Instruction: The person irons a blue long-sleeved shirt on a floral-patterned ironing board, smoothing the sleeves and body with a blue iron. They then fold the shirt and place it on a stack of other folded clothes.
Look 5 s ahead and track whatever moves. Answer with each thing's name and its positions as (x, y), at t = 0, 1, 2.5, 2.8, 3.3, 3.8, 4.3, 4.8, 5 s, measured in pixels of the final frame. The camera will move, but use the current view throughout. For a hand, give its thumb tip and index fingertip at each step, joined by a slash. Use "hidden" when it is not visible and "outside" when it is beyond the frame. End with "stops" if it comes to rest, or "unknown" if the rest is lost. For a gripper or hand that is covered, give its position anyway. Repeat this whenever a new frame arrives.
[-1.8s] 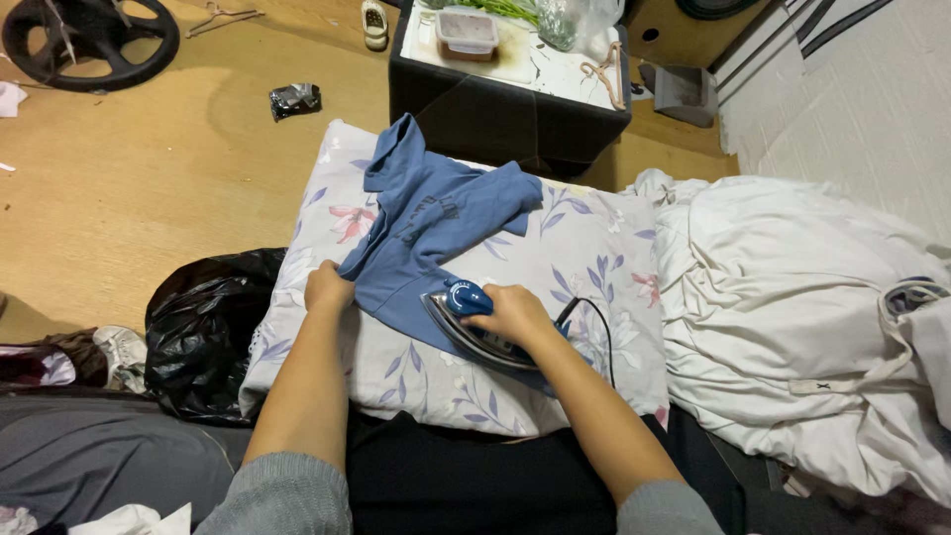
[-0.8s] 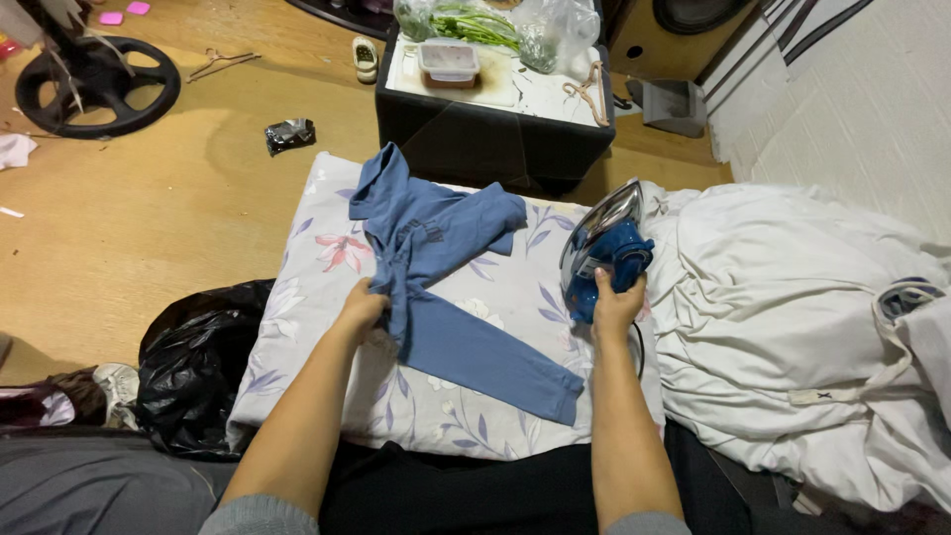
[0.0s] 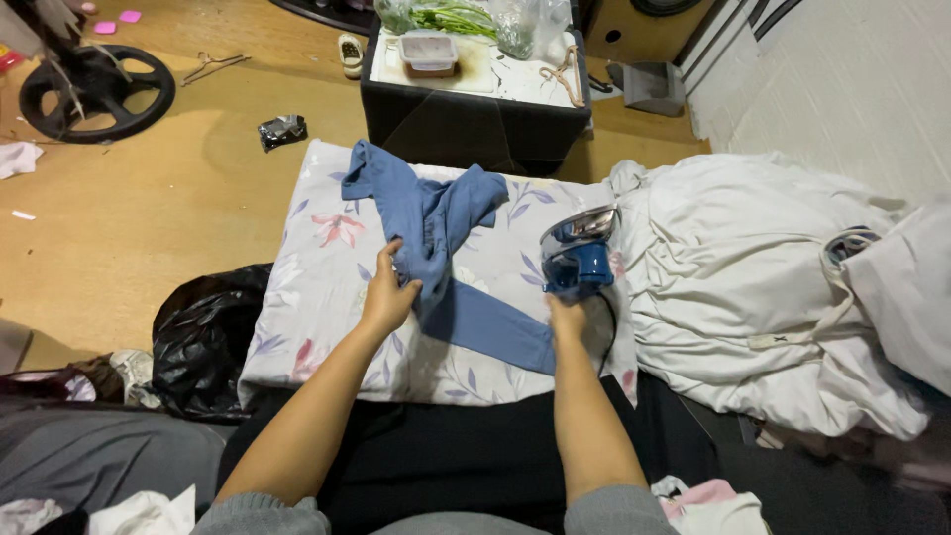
blue long-sleeved shirt: (428, 238) (473, 348) (426, 378) (415, 356) (428, 341) (412, 322) (403, 317) (402, 308) (389, 317)
left hand: (417, 283)/(394, 243) (449, 406)/(487, 354) (398, 362)/(394, 356) (328, 302)/(320, 295) (364, 287)/(359, 282) (366, 287)/(346, 262) (400, 388)/(411, 381) (419, 324)/(410, 308) (441, 370)/(445, 342)
right hand: (544, 291)/(553, 299) (493, 326)/(474, 310) (423, 376)/(421, 358) (453, 328)/(456, 328) (546, 294)/(524, 269) (485, 297)/(497, 266) (483, 375)/(478, 367) (475, 285)/(490, 266) (475, 267)/(500, 256)

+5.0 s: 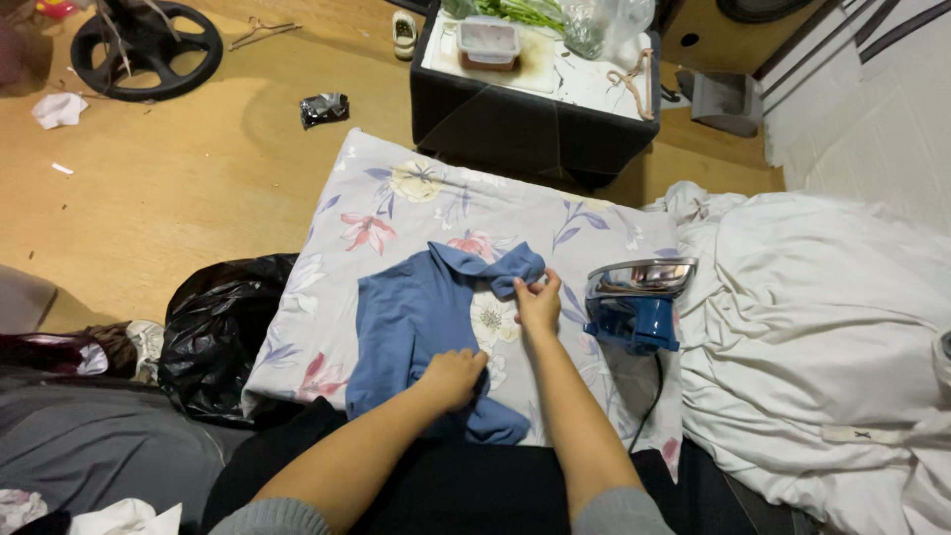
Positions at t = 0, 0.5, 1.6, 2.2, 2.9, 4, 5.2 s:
blue long-sleeved shirt: (419, 330) (426, 335) (400, 313) (418, 315) (401, 316) (392, 314) (394, 326)
blue steam iron: (637, 303) (637, 303) (637, 303) (637, 303) (635, 279) (493, 303) (436, 327)
left hand: (469, 397)/(476, 367) (432, 399)/(436, 393) (343, 278)/(326, 280) (423, 301)/(427, 282) (432, 378)/(441, 334) (436, 361)/(420, 312) (354, 276)/(344, 279)
right hand: (517, 286)/(546, 276) (549, 368)/(557, 333) (546, 222)/(556, 220) (531, 303)/(537, 292) (618, 309)/(640, 319) (491, 271)/(508, 239) (424, 324)/(425, 274)

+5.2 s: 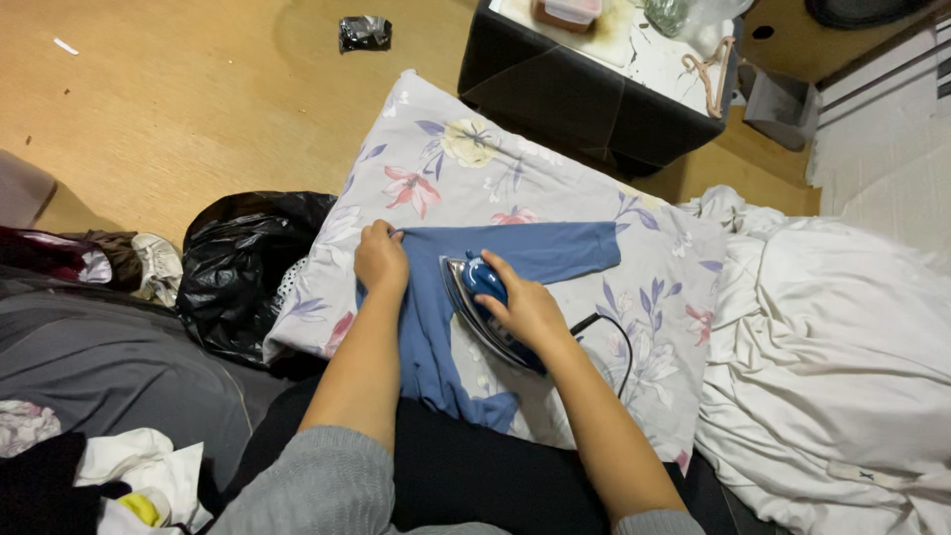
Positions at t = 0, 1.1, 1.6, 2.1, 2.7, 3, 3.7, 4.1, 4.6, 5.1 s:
blue steam iron: (495, 309) (457, 261) (484, 298) (485, 278) (502, 262) (539, 292) (556, 269) (582, 283) (599, 288) (596, 275)
left hand: (399, 233)/(389, 233) (396, 239)/(389, 233) (394, 243)/(401, 243) (396, 242)/(402, 243) (452, 257)/(456, 236) (471, 271)/(467, 237) (491, 277)/(492, 242) stops
right hand: (477, 300)/(485, 249) (436, 239)/(452, 193) (468, 271)/(490, 229) (476, 249)/(499, 207) (499, 232)/(526, 195) (537, 266)/(566, 229) (557, 236)/(590, 203) (590, 254)/(626, 227) (608, 260)/(646, 233) (605, 244)/(643, 218)

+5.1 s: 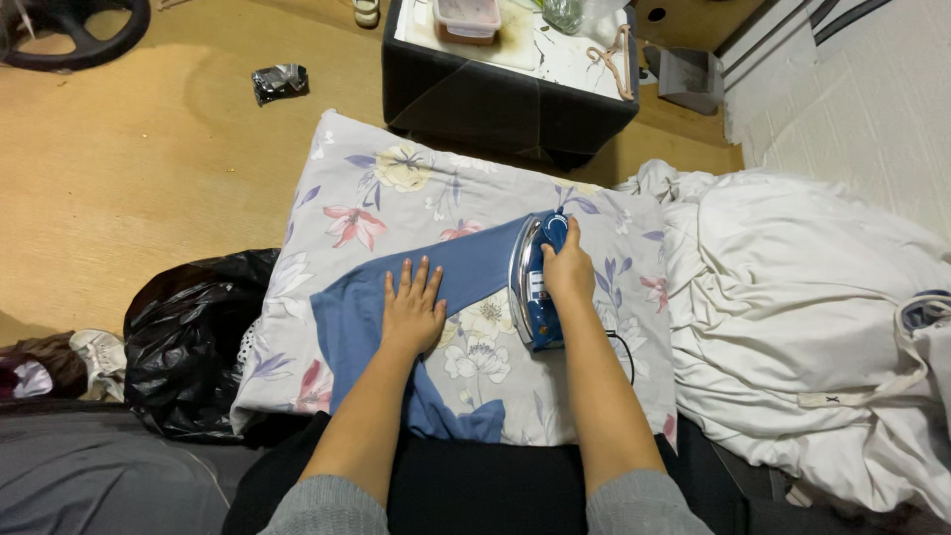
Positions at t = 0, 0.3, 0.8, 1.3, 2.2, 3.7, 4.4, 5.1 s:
blue long-sleeved shirt: (376, 312) (376, 312) (376, 312) (403, 314) (416, 334) (460, 278) (437, 293) (436, 321)
blue steam iron: (541, 281) (539, 307) (501, 316) (602, 343) (614, 321) hidden (600, 344) (600, 344)
left hand: (443, 302)/(438, 266) (404, 282)/(396, 253) (399, 282)/(388, 254) (383, 298)/(371, 281) (414, 313)/(402, 328) (337, 158)/(330, 119) (374, 343)/(344, 333) (340, 382)/(311, 328)
right hand: (544, 248)/(575, 216) (531, 295)/(538, 248) (493, 314)/(486, 264) (605, 303)/(640, 299) (566, 333)/(577, 317) (614, 279)/(638, 244) (521, 365)/(545, 349) (550, 430)/(553, 407)

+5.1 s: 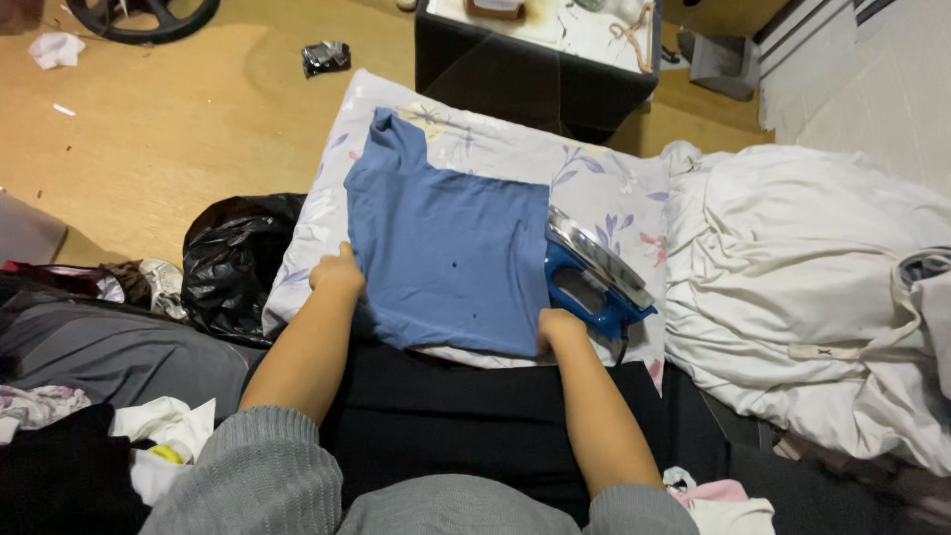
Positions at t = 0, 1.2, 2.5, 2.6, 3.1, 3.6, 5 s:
left hand: (362, 296)/(339, 249) (445, 261)/(442, 258) (456, 307)/(456, 293) (450, 329)/(456, 304) (464, 328)/(456, 305) (464, 342)/(451, 295) (386, 234)/(389, 231)
right hand: (545, 357)/(550, 339) (475, 314)/(489, 261) (476, 316)/(479, 311) (479, 314)/(482, 310) (479, 322)/(483, 313) (489, 296)/(494, 298) (459, 305)/(453, 297)

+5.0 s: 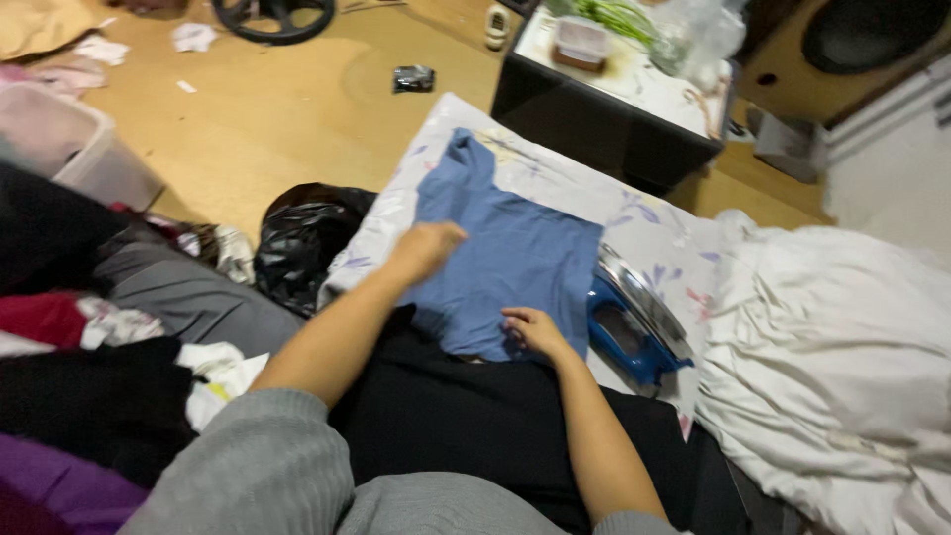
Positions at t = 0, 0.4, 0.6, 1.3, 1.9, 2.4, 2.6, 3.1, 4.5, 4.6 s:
blue long-sleeved shirt: (498, 265) (498, 265) (498, 265) (515, 257) (521, 262) (520, 277) (533, 274) (520, 278) (506, 275) (504, 273)
blue steam iron: (636, 318) (636, 318) (643, 311) (706, 305) (702, 285) (698, 294) (691, 292) (608, 283) (552, 302) (552, 302)
left hand: (460, 238)/(462, 236) (299, 244)/(276, 216) (355, 244)/(331, 230) (551, 363)/(566, 315) (591, 374)/(594, 365) (603, 403)/(601, 393) (616, 392)/(611, 382) (442, 261)/(408, 241) (457, 201)/(438, 192) (452, 196)/(436, 187)
right hand: (508, 319)/(501, 311) (540, 323)/(545, 310) (596, 326)/(612, 315) (672, 299)/(699, 290) (702, 275)/(714, 282) (695, 282)/(713, 285) (685, 280)/(706, 279) (601, 272)/(618, 255) (600, 247)/(611, 245) (604, 249)/(616, 246)

